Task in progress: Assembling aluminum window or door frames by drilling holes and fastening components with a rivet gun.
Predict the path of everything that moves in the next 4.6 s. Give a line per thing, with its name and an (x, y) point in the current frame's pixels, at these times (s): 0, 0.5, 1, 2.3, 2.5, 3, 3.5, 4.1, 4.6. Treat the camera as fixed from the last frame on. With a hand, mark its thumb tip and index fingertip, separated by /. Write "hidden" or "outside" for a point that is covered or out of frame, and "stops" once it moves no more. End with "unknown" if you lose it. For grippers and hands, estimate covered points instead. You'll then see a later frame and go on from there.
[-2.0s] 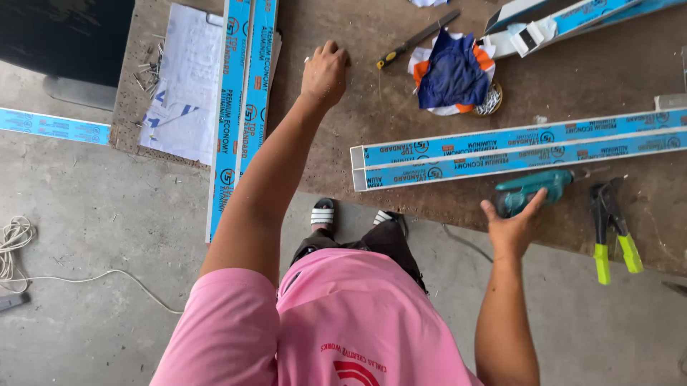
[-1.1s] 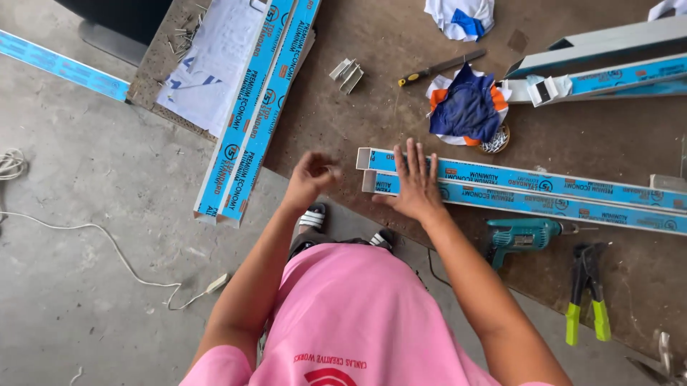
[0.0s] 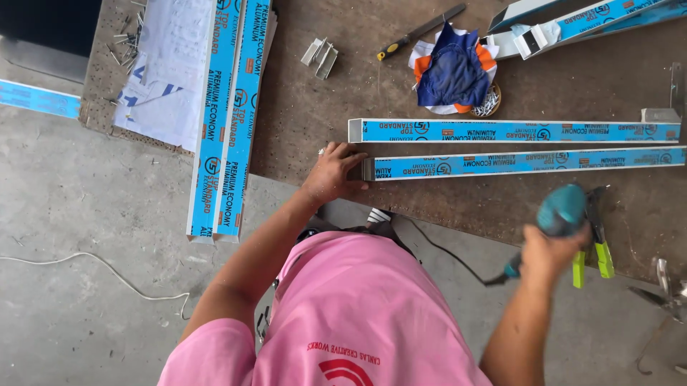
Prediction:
teal electric drill: (558, 217) (446, 214) (416, 195) (397, 184) (387, 176) (394, 180) (391, 180) (394, 179) (393, 185)
short blue-wrapped aluminum profile: (531, 163) (512, 157) (506, 156) (507, 152) (504, 149) (496, 144) (495, 147) (497, 147) (500, 149)
right hand: (532, 229)/(587, 222) (475, 266)/(471, 207) (449, 242)/(437, 192) (433, 234)/(424, 178) (431, 225)/(416, 172) (435, 228)/(425, 174) (436, 228)/(420, 171) (439, 223)/(421, 168) (443, 227)/(416, 172)

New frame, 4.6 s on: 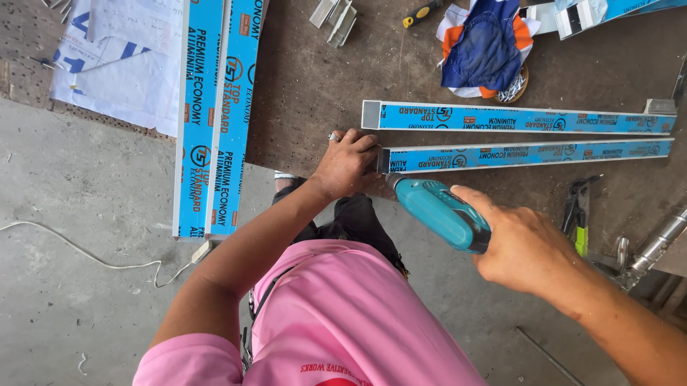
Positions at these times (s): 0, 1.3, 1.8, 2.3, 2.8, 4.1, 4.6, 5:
teal electric drill: (440, 213) (457, 205) (568, 235) (531, 199) stops
short blue-wrapped aluminum profile: (530, 154) (532, 159) (553, 162) (561, 160) (556, 161) (550, 166) (553, 163) (585, 186)
left hand: (379, 178)/(377, 151) (377, 177)/(378, 151) (382, 179)/(384, 150) (385, 176)/(388, 147) (378, 177)/(383, 148) (380, 177)/(379, 160) (391, 177)/(381, 165) (433, 200)/(419, 199)
right hand: (484, 256)/(453, 187) (503, 253)/(469, 185) (526, 235)/(596, 237) (480, 196)/(536, 195) (410, 187)/(409, 165) (408, 178)/(390, 173) (464, 217)/(481, 198) (424, 211)/(425, 206)

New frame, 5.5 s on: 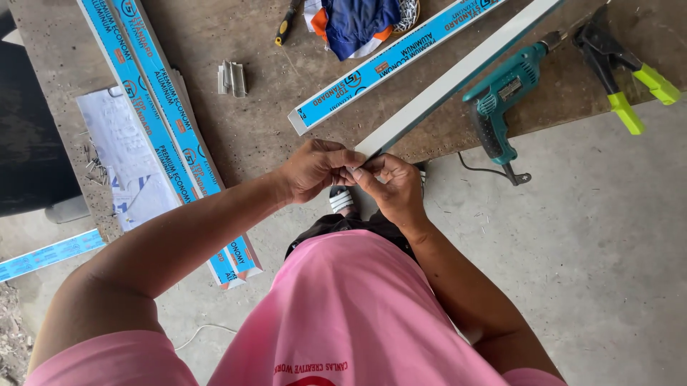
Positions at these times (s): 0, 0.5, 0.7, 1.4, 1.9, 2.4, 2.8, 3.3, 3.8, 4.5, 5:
rivet gun with green handles: (619, 69) (619, 69) (619, 69) (619, 69) (619, 69) (619, 69) (605, 49) (628, 90) (457, 192) (425, 188) (414, 176)
short blue-wrapped aluminum profile: (472, 66) (476, 65) (478, 65) (486, 64) (492, 64) (500, 55) (495, 38) (516, 16) (530, 17) (529, 19) (531, 14)
small aluminum corner bracket: hidden hidden hidden hidden hidden hidden (374, 139) (386, 129) (396, 130) (400, 131) (397, 125)
left hand: (361, 157)/(358, 164) (367, 157)/(361, 164) (372, 157)/(361, 163) (385, 155)/(370, 166) (393, 159)/(378, 166) (390, 154)/(377, 161) (363, 140)/(359, 144) (382, 126)/(383, 129) (396, 125)/(386, 134) (404, 127)/(389, 140) (396, 122)/(383, 131)
right hand: (351, 173)/(357, 171) (362, 170)/(362, 170) (360, 175)/(361, 173) (375, 170)/(374, 167) (394, 169)/(397, 166) (382, 165)/(388, 168) (565, 75)/(624, 34) (625, 92)/(621, 75) (430, 212)/(419, 191) (404, 209)/(398, 193) (388, 200)/(394, 163)

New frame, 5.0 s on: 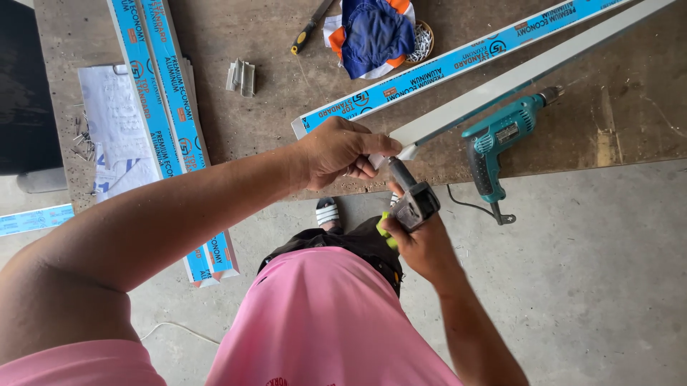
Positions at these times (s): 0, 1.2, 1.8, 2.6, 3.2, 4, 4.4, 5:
rivet gun with green handles: (408, 204) (417, 199) (409, 192) (528, 282) (582, 256) (599, 146) (575, 125) (619, 106)
short blue-wrapped aluminum profile: (537, 71) (561, 63) (556, 58) (533, 75) (602, 46) stops
blue, orange and white cloth: (371, 35) (371, 35) (371, 35) (371, 35) outside outside stops
small aluminum corner bracket: (401, 153) (404, 150) (396, 148) (363, 155) (345, 159) stops
small silver rivet: hidden hidden hidden hidden hidden (462, 13) (601, 40) (579, 64)
left hand: (402, 150)/(386, 157) (402, 145)/(387, 155) (395, 137)/(383, 148) (359, 164)/(347, 140) outside (466, 10)/(464, 11) (587, 31)/(581, 40) (585, 51)/(579, 67)
right hand: (381, 224)/(391, 188) (394, 215)/(419, 211) (382, 209)/(398, 206) (535, 306)/(551, 321) (583, 271)/(591, 289) (595, 136)/(572, 143) (567, 126)/(550, 130) (582, 125)/(611, 74)

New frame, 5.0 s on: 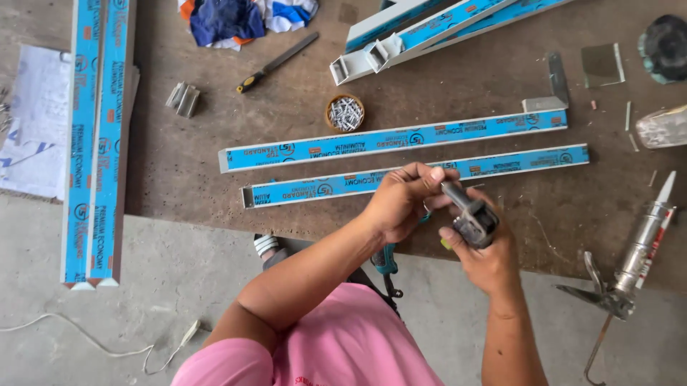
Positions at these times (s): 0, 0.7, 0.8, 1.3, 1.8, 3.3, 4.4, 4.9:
teal electric drill: (386, 259) (393, 209) (395, 205) (311, 221) (212, 199) (198, 177) (219, 186) (241, 176)
rivet gun with green handles: (470, 220) (429, 251) stops
short blue-wrapped aluminum profile: (429, 172) (399, 176) (392, 175) (352, 170) (338, 170) (318, 161) (351, 162) (359, 162)
left hand: (443, 168)/(441, 179) (255, 214)/(240, 180) (255, 211)/(244, 180) (255, 213)/(251, 181) (255, 211)/(252, 184) (258, 210)/(258, 186) stops
right hand: (440, 227)/(469, 192) (366, 223)/(434, 207) (370, 227)/(428, 207) (340, 283)/(347, 246) (258, 236)/(261, 186) (229, 204)/(235, 162) (238, 209)/(236, 166) (255, 196)/(248, 159)

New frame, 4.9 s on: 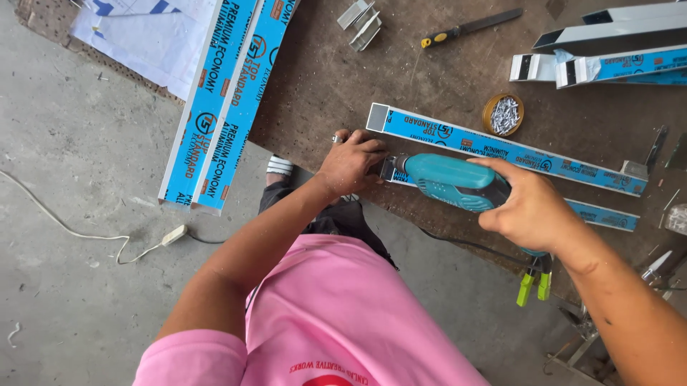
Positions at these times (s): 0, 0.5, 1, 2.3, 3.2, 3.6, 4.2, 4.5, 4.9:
teal electric drill: (456, 182) (589, 263) (513, 247) (527, 230) stops
rivet gun with green handles: (537, 273) (537, 273) (537, 273) (452, 241) (435, 242) (430, 227) (430, 229) (425, 237) (432, 239)
short blue-wrapped aluminum profile: (567, 208) (523, 199) (545, 205) (643, 235) (642, 243) (649, 251) (644, 252) (633, 248) (637, 250)
small aluminum corner bracket: (386, 168) (382, 169) (393, 165) (502, 172) (495, 182) (497, 192) (492, 195) (486, 194) (486, 192)
left hand: (380, 183)/(389, 154) (376, 184)/(385, 154) (389, 182)/(403, 160) (528, 154)/(500, 167) (518, 172)/(491, 181) (524, 190)/(492, 189) (521, 191)/(488, 189) (514, 189)/(481, 184) (512, 191)/(481, 184)
right hand: (489, 220)/(467, 165) (569, 307)/(560, 298) (465, 243)/(520, 245) (444, 262)/(444, 247) (431, 258)/(423, 256) (419, 233)/(417, 246) (419, 235)/(418, 245) (423, 252)/(428, 248) (427, 266)/(426, 263)

